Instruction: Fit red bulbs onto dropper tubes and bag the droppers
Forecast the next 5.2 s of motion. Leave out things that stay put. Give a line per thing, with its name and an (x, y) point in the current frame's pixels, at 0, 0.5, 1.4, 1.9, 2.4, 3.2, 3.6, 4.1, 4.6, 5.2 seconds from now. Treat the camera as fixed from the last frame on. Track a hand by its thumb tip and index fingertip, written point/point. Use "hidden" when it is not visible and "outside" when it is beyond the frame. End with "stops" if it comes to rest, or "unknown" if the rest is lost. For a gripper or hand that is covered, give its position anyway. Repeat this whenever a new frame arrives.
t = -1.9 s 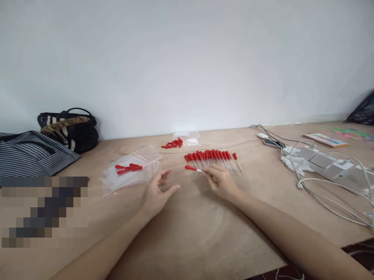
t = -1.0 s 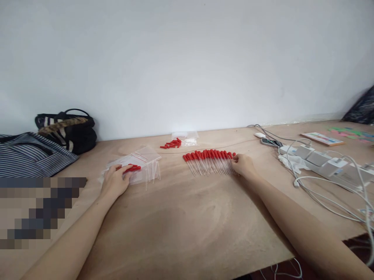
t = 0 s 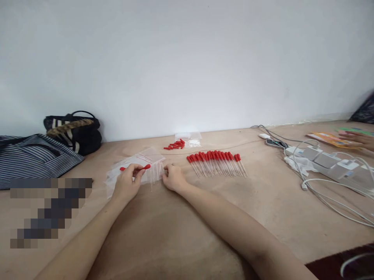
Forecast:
red rubber bulb: (146, 167) (166, 188) (180, 195) (180, 185) (181, 187) (180, 192) (180, 192) (226, 150) (238, 157) (238, 157)
clear dropper tube: (163, 170) (172, 170) (192, 181) (195, 183) (192, 188) (194, 190) (195, 189) (234, 157) (242, 168) (244, 169)
left hand: (144, 169)/(143, 169) (165, 190)/(170, 188) (178, 193)/(180, 198) (181, 188)/(181, 182) (186, 189)/(183, 186) (189, 196)/(187, 189) (189, 196)/(187, 188) (155, 172)/(150, 166) (145, 171)/(143, 168) (132, 173)/(133, 169)
right hand: (163, 175)/(163, 170) (180, 178)/(178, 174) (196, 182)/(199, 183) (201, 186)/(193, 185) (198, 191)/(190, 191) (199, 192)/(189, 193) (198, 192)/(190, 193) (232, 159)/(229, 160) (237, 162)/(237, 164) (214, 168)/(210, 167)

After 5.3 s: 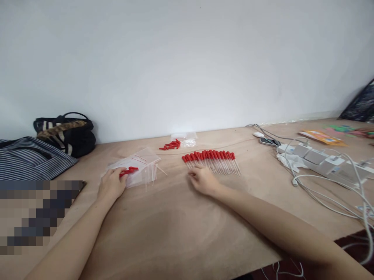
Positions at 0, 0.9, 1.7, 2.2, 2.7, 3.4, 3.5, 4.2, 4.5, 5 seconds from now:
red rubber bulb: (124, 173) (149, 176) (173, 198) (176, 187) (178, 187) (178, 193) (178, 193) (176, 192) (179, 179) (223, 151)
clear dropper tube: (162, 170) (173, 169) (195, 189) (195, 185) (192, 187) (192, 191) (191, 192) (190, 190) (193, 180) (230, 159)
clear dropper tube: hidden (157, 173) (169, 173) stops
left hand: (126, 173)/(126, 170) (151, 176)/(152, 169) (178, 199)/(183, 198) (179, 190)/(175, 186) (183, 190)/(179, 184) (186, 196)/(184, 189) (187, 197)/(184, 189) (186, 195)/(183, 187) (181, 191)/(176, 173) (133, 174)/(131, 171)
right hand: (191, 176)/(188, 176) (180, 171)/(181, 174) (200, 191)/(198, 184) (199, 187)/(194, 187) (196, 191)/(190, 190) (199, 193)/(188, 193) (197, 193)/(188, 194) (192, 193)/(190, 194) (199, 181)/(197, 182) (229, 160)/(229, 162)

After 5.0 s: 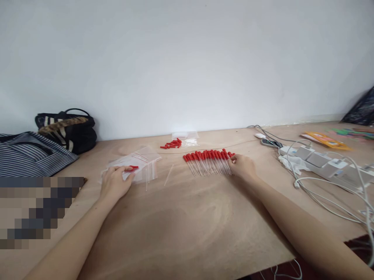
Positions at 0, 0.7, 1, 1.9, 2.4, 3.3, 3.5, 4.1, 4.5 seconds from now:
red rubber bulb: (134, 167) (134, 167) (134, 170) (181, 185) (181, 186) (178, 191) (179, 193) (181, 188) (177, 192)
clear dropper tube: (169, 174) (169, 174) (168, 171) (201, 182) (195, 185) (192, 188) (192, 189) (195, 186) (191, 188)
left hand: (133, 172)/(132, 169) (132, 170)/(132, 168) (138, 170)/(133, 172) (183, 190)/(185, 187) (185, 190)/(186, 186) (186, 194)/(186, 189) (187, 197)/(187, 192) (185, 193)/(183, 187) (186, 195)/(184, 192)
right hand: (231, 161)/(230, 162) (176, 178)/(174, 171) (164, 173)/(168, 170) (202, 185)/(194, 183) (195, 188)/(189, 188) (198, 192)/(187, 190) (199, 192)/(188, 193) (199, 187)/(197, 189) (197, 190)/(194, 192)

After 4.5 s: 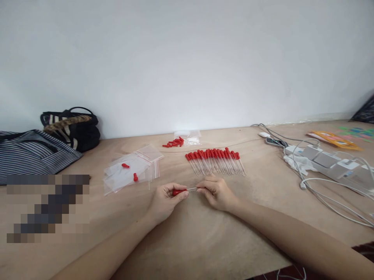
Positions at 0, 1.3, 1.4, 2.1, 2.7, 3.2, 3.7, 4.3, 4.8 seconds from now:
red rubber bulb: (136, 177) (136, 177) (136, 177) (146, 176) (140, 171) (188, 184) (182, 181) (179, 182) (179, 186)
clear dropper tube: (149, 175) (149, 175) (149, 175) (150, 176) (147, 172) (190, 189) (196, 177) (191, 182) (192, 184)
left hand: (188, 194)/(186, 191) (126, 168)/(124, 171) (131, 168)/(127, 172) (149, 175)/(150, 175) (148, 172)/(146, 171) (190, 190)/(184, 186) (183, 183)/(182, 178) (184, 184)/(182, 181) (188, 188)/(184, 185)
right hand: (199, 189)/(196, 191) (215, 160)/(217, 160) (211, 160)/(212, 161) (208, 168)/(207, 170) (205, 170)/(204, 173) (193, 175)/(194, 182) (200, 180)/(193, 178) (196, 186)/(190, 185) (200, 186)/(188, 185)

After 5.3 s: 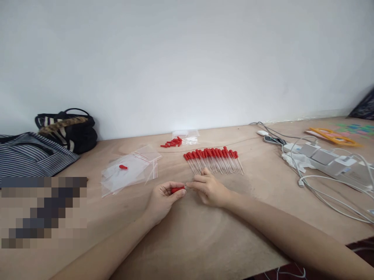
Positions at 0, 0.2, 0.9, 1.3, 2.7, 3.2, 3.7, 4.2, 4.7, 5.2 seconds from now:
red rubber bulb: (178, 189) (175, 185) (173, 164) (182, 157) stops
clear dropper tube: (191, 186) (188, 183) (181, 180) (189, 169) stops
red rubber bulb: (123, 167) (123, 167) (123, 167) (123, 167) (120, 163) (145, 176) (190, 200) (173, 188) (179, 187) (179, 185)
clear dropper tube: (154, 170) (154, 170) (154, 170) (154, 170) (154, 170) (154, 170) (195, 198) (204, 171) (193, 183) (191, 185)
left hand: (187, 191)/(184, 187) (184, 188)/(181, 183) (182, 167)/(178, 164) (188, 159)/(183, 156) (122, 161)/(122, 159) (155, 170)/(152, 174) (198, 185)/(194, 194) (179, 192)/(181, 186) (182, 190)/(182, 188) (185, 188)/(182, 186)
right hand: (195, 188)/(185, 188) (195, 184)/(189, 182) (205, 173)/(204, 174) (211, 168)/(209, 171) (203, 180)/(201, 182) (203, 180)/(201, 184) (194, 176)/(194, 183) (203, 171)/(200, 175) (199, 185)/(191, 184) (195, 189)/(188, 189)

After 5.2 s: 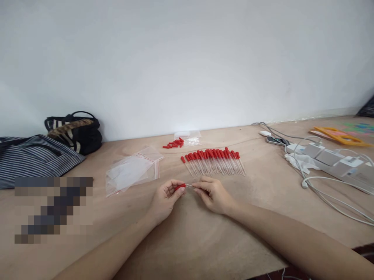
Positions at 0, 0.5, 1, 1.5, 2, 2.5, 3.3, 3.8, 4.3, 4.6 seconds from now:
red rubber bulb: (180, 186) (179, 190) (179, 191) (167, 167) (178, 160) stops
clear dropper tube: (192, 186) (192, 189) (192, 188) (179, 177) (186, 170) stops
clear zip bag: (133, 173) (133, 173) (133, 173) (133, 173) (133, 173) (133, 173) (130, 173) (173, 195) (171, 196) (170, 196)
left hand: (186, 189)/(184, 187) (188, 194)/(185, 190) (188, 193)/(185, 189) (173, 169)/(171, 162) (185, 159)/(178, 154) (175, 207)/(178, 188) (144, 170)/(147, 170) (189, 208)/(188, 184) (191, 212)/(190, 181) (189, 209)/(187, 180)
right hand: (197, 190)/(189, 189) (201, 190)/(189, 190) (197, 189)/(188, 190) (195, 185)/(193, 179) (199, 183)/(196, 180) (200, 204)/(191, 185) (199, 200)/(191, 187) (200, 191)/(194, 189) (200, 213)/(190, 209) (200, 232)/(180, 204)

